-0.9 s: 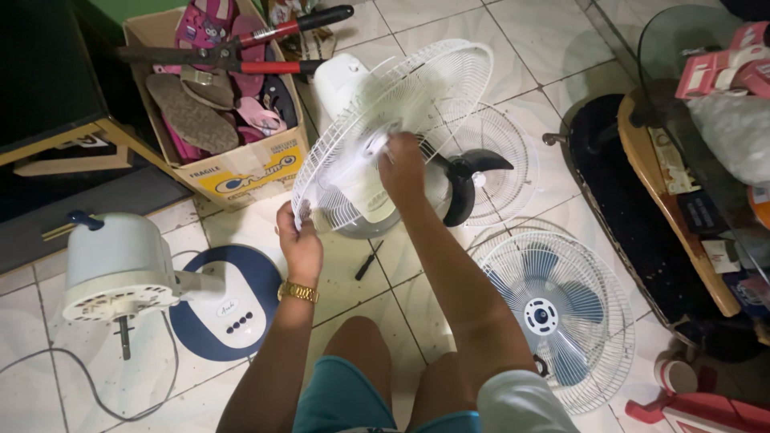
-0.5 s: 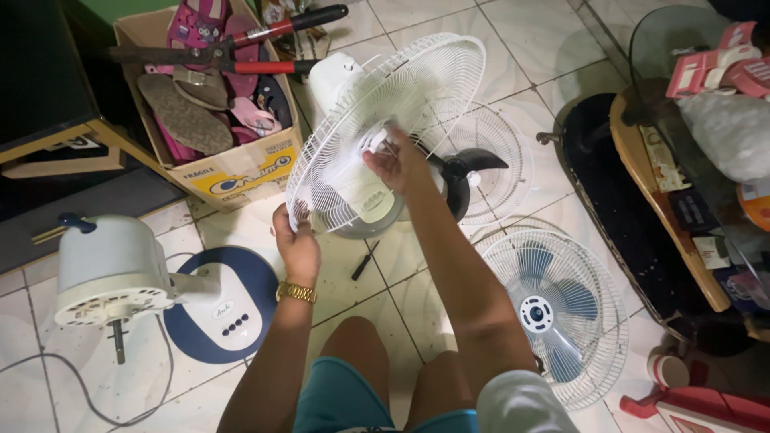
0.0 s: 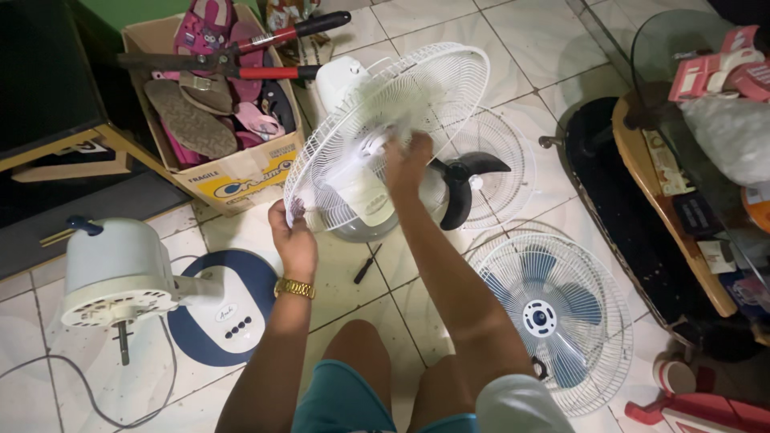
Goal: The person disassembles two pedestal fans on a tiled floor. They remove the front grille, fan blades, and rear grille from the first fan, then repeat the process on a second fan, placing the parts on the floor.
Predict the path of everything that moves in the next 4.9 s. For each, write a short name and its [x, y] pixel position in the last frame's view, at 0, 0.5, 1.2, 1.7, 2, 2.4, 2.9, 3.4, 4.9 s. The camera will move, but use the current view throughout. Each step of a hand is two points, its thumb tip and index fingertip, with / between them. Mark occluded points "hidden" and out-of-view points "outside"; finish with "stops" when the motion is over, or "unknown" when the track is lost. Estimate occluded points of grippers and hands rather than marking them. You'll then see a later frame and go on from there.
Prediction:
white rear fan grille: [385, 136] [390, 139] [450, 214] [492, 171] [454, 166] [451, 161] [459, 160] stops
white plastic lock nut: [380, 143] [379, 147] [449, 225] [505, 258] [494, 244] [475, 192] [422, 132] stops
left hand: [300, 214]/[293, 201] [300, 215]/[294, 201] [343, 250]/[344, 240] [410, 218]/[406, 210] [427, 210]/[419, 206] [423, 202]/[419, 209] [370, 120]/[378, 96] [331, 168]/[328, 160] [428, 210]/[418, 224]
right hand: [383, 147]/[397, 134] [379, 154]/[381, 143] [442, 227]/[456, 216] [506, 260]/[514, 249] [491, 244]/[500, 240] [477, 204]/[488, 200] [433, 226]/[432, 223] [425, 220]/[424, 215] [575, 388]/[590, 406]

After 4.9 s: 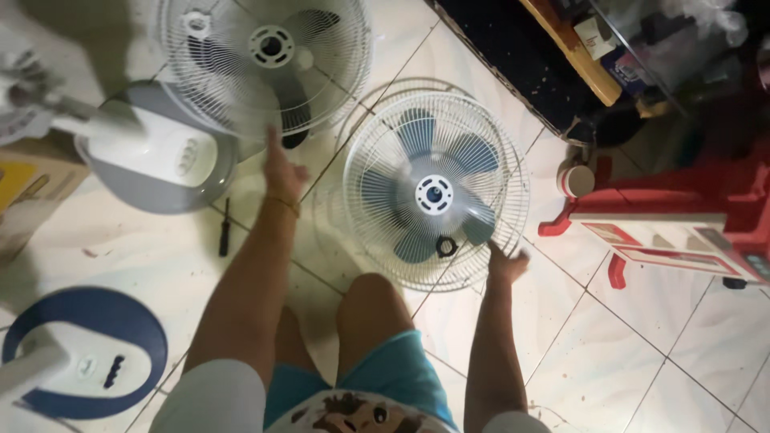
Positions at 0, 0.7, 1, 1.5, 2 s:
white rear fan grille: [271, 46] [270, 30] [276, 15] outside outside
white plastic lock nut: [196, 23] [201, 9] outside outside outside
white front grille with black fan blade: [271, 54] [273, 24] [280, 4] outside outside
white grilles with blue fan blade: [433, 194] [435, 175] [439, 169] [447, 172] [401, 81]
left hand: [271, 129]/[278, 147] [270, 120]/[275, 118] [292, 109]/[282, 110] [239, 113]/[238, 107] outside
right hand: [492, 237]/[509, 243] [478, 244]/[478, 237] [482, 241]/[486, 230] [493, 246]/[500, 229] [456, 170]/[466, 158]

